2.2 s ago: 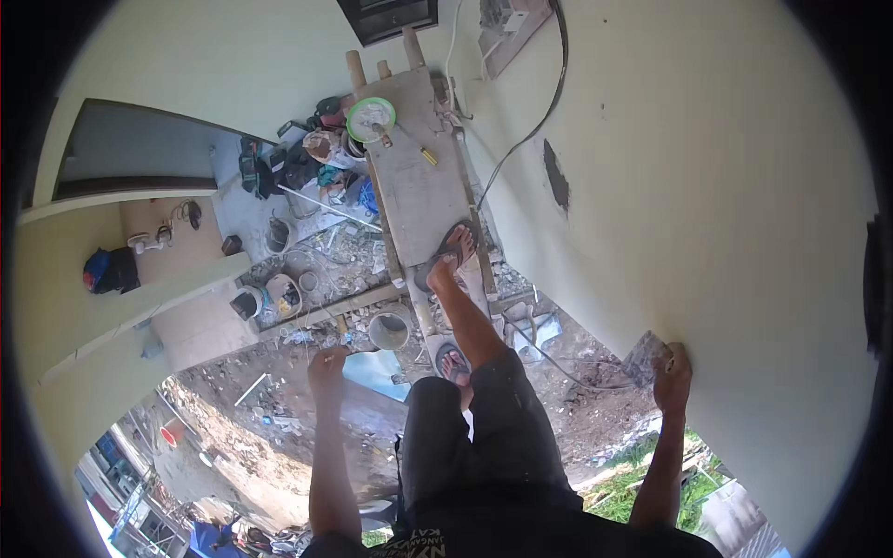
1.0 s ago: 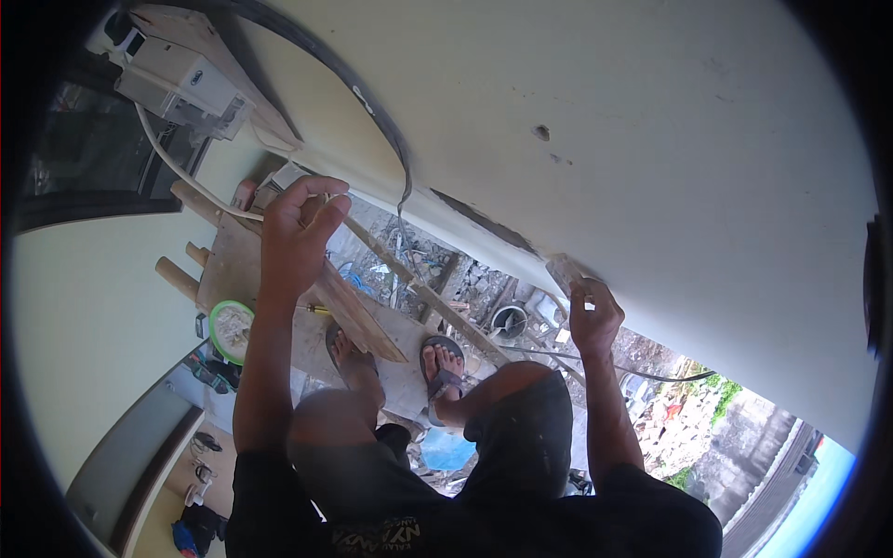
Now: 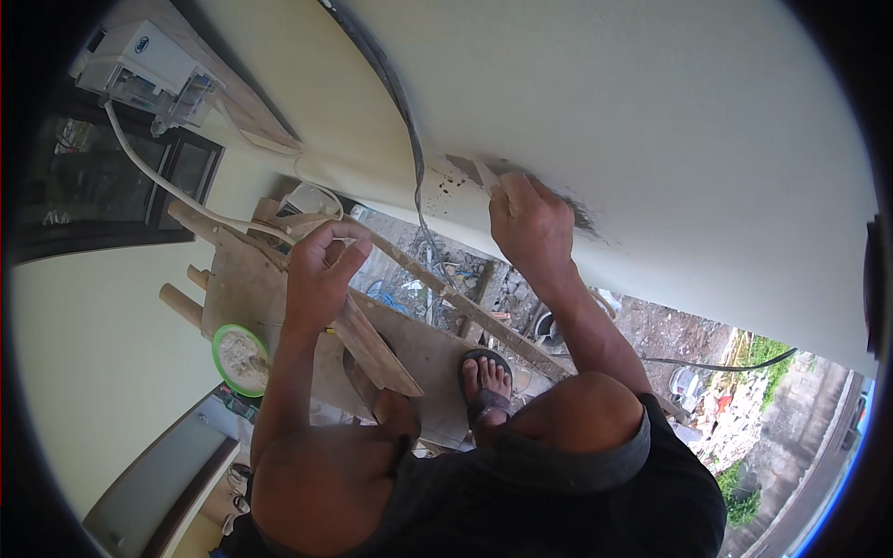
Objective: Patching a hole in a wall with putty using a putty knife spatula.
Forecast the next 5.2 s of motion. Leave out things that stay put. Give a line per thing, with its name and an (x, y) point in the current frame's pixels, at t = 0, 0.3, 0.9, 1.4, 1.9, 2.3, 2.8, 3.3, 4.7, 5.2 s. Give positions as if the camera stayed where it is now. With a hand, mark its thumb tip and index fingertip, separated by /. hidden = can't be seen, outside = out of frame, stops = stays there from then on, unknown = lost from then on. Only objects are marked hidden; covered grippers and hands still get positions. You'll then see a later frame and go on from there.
small square metal scraper: (487, 177) (458, 166) (576, 231) (578, 240) (556, 235) (514, 211) (555, 236) (585, 267) (484, 173) (603, 256)
wide red plastic putty spreader: (374, 349) (380, 344) (372, 356) (380, 360) (376, 363) (375, 368) (380, 368) (398, 347) (400, 346) (385, 355)
left hand: (364, 244)/(364, 241) (373, 241)/(373, 238) (368, 254)/(368, 252) (371, 260)/(371, 256) (364, 262)/(364, 260) (356, 269)/(355, 267) (366, 268)/(367, 266) (400, 250)/(400, 248) (407, 255)/(405, 254) (385, 263)/(383, 265)
right hand: (495, 185)/(502, 190) (462, 185)/(460, 184) (590, 243)/(594, 246) (589, 253)/(594, 255) (565, 242)/(569, 247) (522, 222)/(529, 228) (560, 243)/(568, 256) (587, 276)/(593, 286) (499, 187)/(505, 190) (613, 266)/(617, 264)

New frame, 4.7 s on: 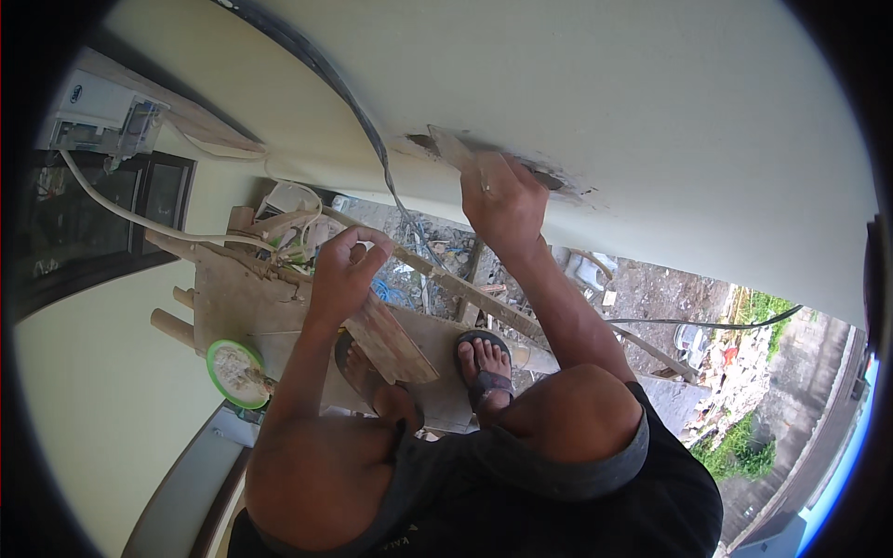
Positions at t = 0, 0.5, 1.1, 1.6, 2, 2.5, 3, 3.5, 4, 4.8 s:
small square metal scraper: (453, 151) (593, 223) (531, 185) (426, 237) (394, 242) (405, 259) (396, 261) (387, 274) (402, 265) (402, 264)
wide red plastic putty spreader: (391, 342) (377, 352) (385, 353) (424, 352) (466, 290) (543, 207) (549, 205) (504, 188) (404, 152) (470, 164)
left hand: (385, 247)/(384, 246) (365, 258)/(364, 260) (370, 264)/(368, 264) (418, 248)/(406, 278) (389, 245)/(410, 260) (397, 265)/(398, 295) (389, 264)/(388, 296) (383, 278)/(382, 309) (398, 271)/(393, 302) (397, 271)/(391, 299)
right hand: (471, 163)/(478, 165) (606, 231)/(609, 230) (548, 196)/(555, 197) (495, 254)/(484, 231) (463, 332)/(462, 302) (555, 235)/(558, 228) (560, 227)/(566, 223) (510, 208)/(520, 207) (425, 177)/(434, 170) (494, 191)/(504, 190)

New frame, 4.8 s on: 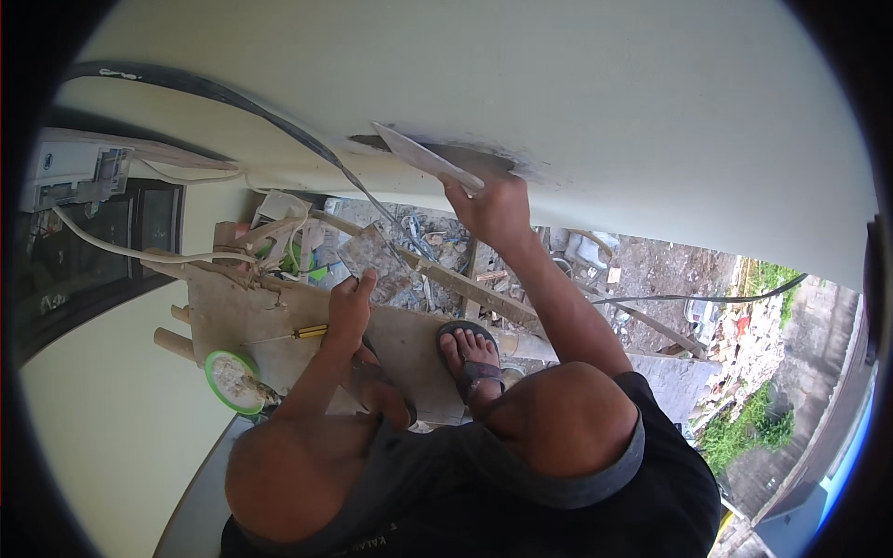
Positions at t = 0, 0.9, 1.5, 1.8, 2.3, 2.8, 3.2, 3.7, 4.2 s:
small square metal scraper: (374, 262) (361, 258) (353, 273) (344, 277) (402, 263) (400, 281) (398, 278) (393, 280) (417, 274)
wide red plastic putty spreader: (421, 155) (433, 173) (412, 162) (577, 245) (553, 269) (631, 321) (618, 333) (640, 348) (627, 386)
left hand: (370, 270)/(368, 299) (358, 271)/(344, 296) (350, 283)/(340, 311) (339, 286)/(345, 297) (392, 272)/(389, 259) (389, 285)/(389, 273) (394, 279)/(391, 264) (384, 284)/(383, 269) (404, 280)/(411, 267)
right hand: (450, 179)/(461, 177) (464, 193)/(467, 188) (433, 185)/(445, 183) (584, 270)/(589, 264) (569, 290)/(570, 283) (642, 342)/(639, 333) (614, 348)/(612, 350) (651, 355)/(651, 361) (638, 380)/(636, 355)

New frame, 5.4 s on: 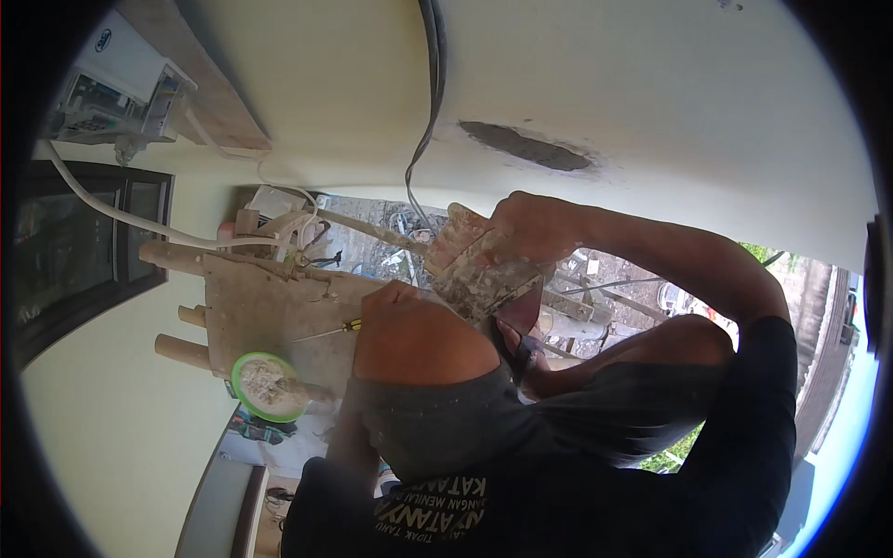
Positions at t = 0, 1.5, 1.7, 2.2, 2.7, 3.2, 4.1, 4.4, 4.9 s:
small square metal scraper: (472, 283) (247, 480) (255, 439) (261, 402) (266, 402) (264, 406) (318, 450) (319, 455) (330, 452)
wide red plastic putty spreader: (474, 251) (220, 469) (241, 437) (241, 402) (246, 401) (243, 405) (309, 409) (317, 414) (338, 418)
putty knife with red and black handle: (303, 391) (303, 391) (291, 383) (270, 379) (285, 367) (295, 350) (237, 355) (240, 358) (244, 382)
left hand: (440, 304)/(440, 303) (259, 486)/(249, 469) (266, 451)/(263, 440) (267, 419)/(260, 405) (270, 416)/(261, 400) (268, 420)/(260, 406) (304, 453)/(300, 437) (311, 461)/(308, 447) (321, 456)/(317, 437)
right hand: (487, 266)/(513, 255) (291, 400)/(278, 368) (324, 396)/(311, 382) (283, 368)/(277, 353) (285, 347)/(299, 345) (297, 321)/(304, 327) (266, 325)/(266, 336) (267, 329)/(259, 337) (297, 383)/(270, 364)

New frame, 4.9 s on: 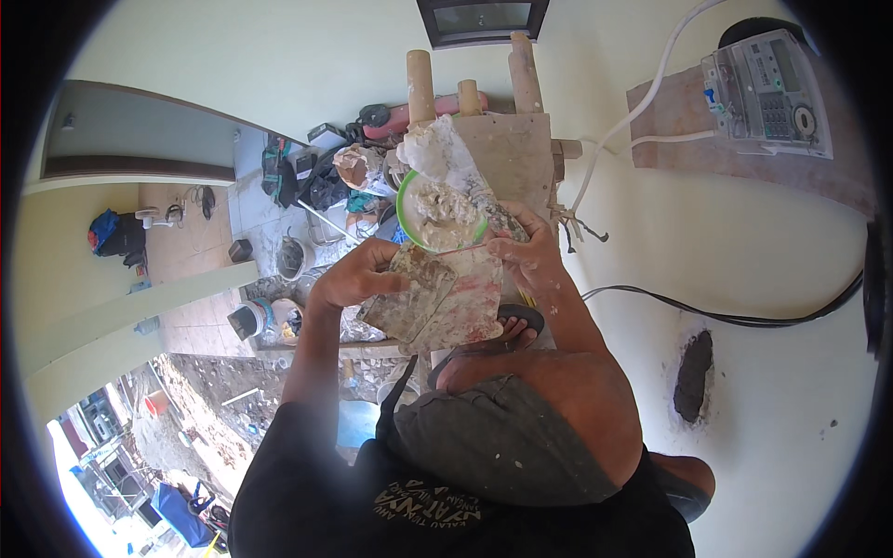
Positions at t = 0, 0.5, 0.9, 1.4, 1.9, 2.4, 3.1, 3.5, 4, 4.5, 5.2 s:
small square metal scraper: (407, 294) hidden hidden hidden hidden hidden hidden hidden hidden hidden (578, 357)
wide red plastic putty spreader: (459, 297) (420, 275) (415, 250) (416, 255) (402, 254) (387, 253) (425, 258) (392, 229) (513, 196) (609, 274) (633, 384)
putty knife with red and black handle: (467, 181) (469, 177) (475, 188) (491, 255) (518, 267) (543, 245) (501, 243) (461, 225) (475, 227) (492, 230) hidden
left hand: (402, 286)/(417, 274) (358, 290)/(371, 268) (388, 249)/(400, 230) (368, 217)/(413, 205) unknown
right hand: (492, 247)/(490, 209) (481, 233)/(485, 204) (512, 231)/(502, 210) (536, 277)/(530, 238) (571, 278)/(559, 247) (588, 268)/(578, 235) (546, 244)/(535, 257) (493, 222)/(493, 231) (569, 261)/(552, 261) (610, 322)/(608, 312) (620, 400)/(615, 391)

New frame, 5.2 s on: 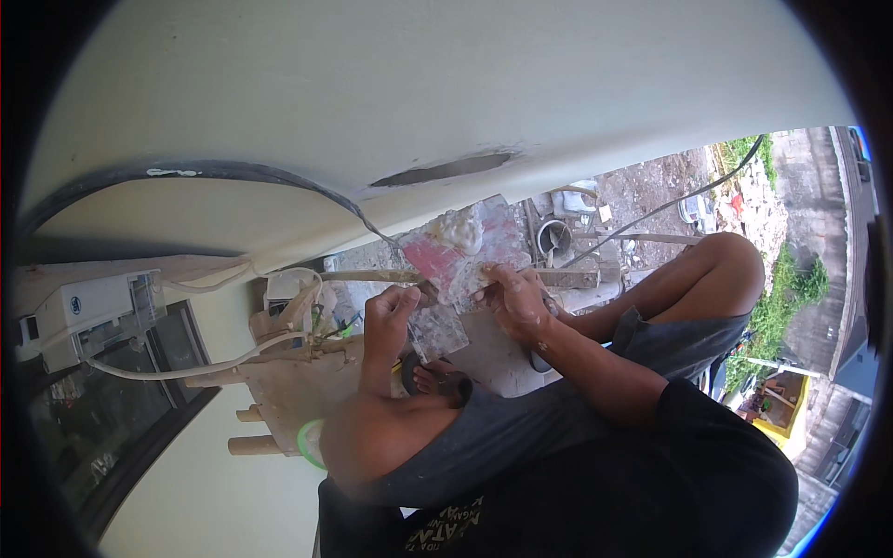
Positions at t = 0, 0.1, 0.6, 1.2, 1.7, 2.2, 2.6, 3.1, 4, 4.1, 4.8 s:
small square metal scraper: (437, 332) (432, 327) (427, 336) (422, 342) (420, 352) (375, 266) (362, 271) (350, 285) (379, 305) (385, 307) (392, 353)
wide red plastic putty spreader: (466, 247) (472, 232) (475, 159) (482, 189) (429, 209) (474, 162) (459, 226) (508, 174) (557, 197) (536, 190) (381, 192)
left hand: (416, 291)/(423, 300) (413, 295)/(419, 307) (399, 303)/(410, 314) (394, 310)/(404, 323) (396, 310)/(409, 323) (367, 220)/(336, 229) (350, 223)/(337, 234) (327, 233)/(320, 248) (359, 264)/(352, 283) (364, 268)/(358, 285) (368, 307)/(363, 322)
right hand: (486, 264)/(476, 272) (490, 247)/(480, 254) (521, 141)/(511, 145) (464, 205)/(471, 200) (422, 249)/(431, 227) (431, 165)/(453, 168) (450, 234)/(452, 224) (545, 171)/(536, 167) (551, 212)/(557, 199) (520, 213)/(541, 192) (344, 230)/(386, 192)

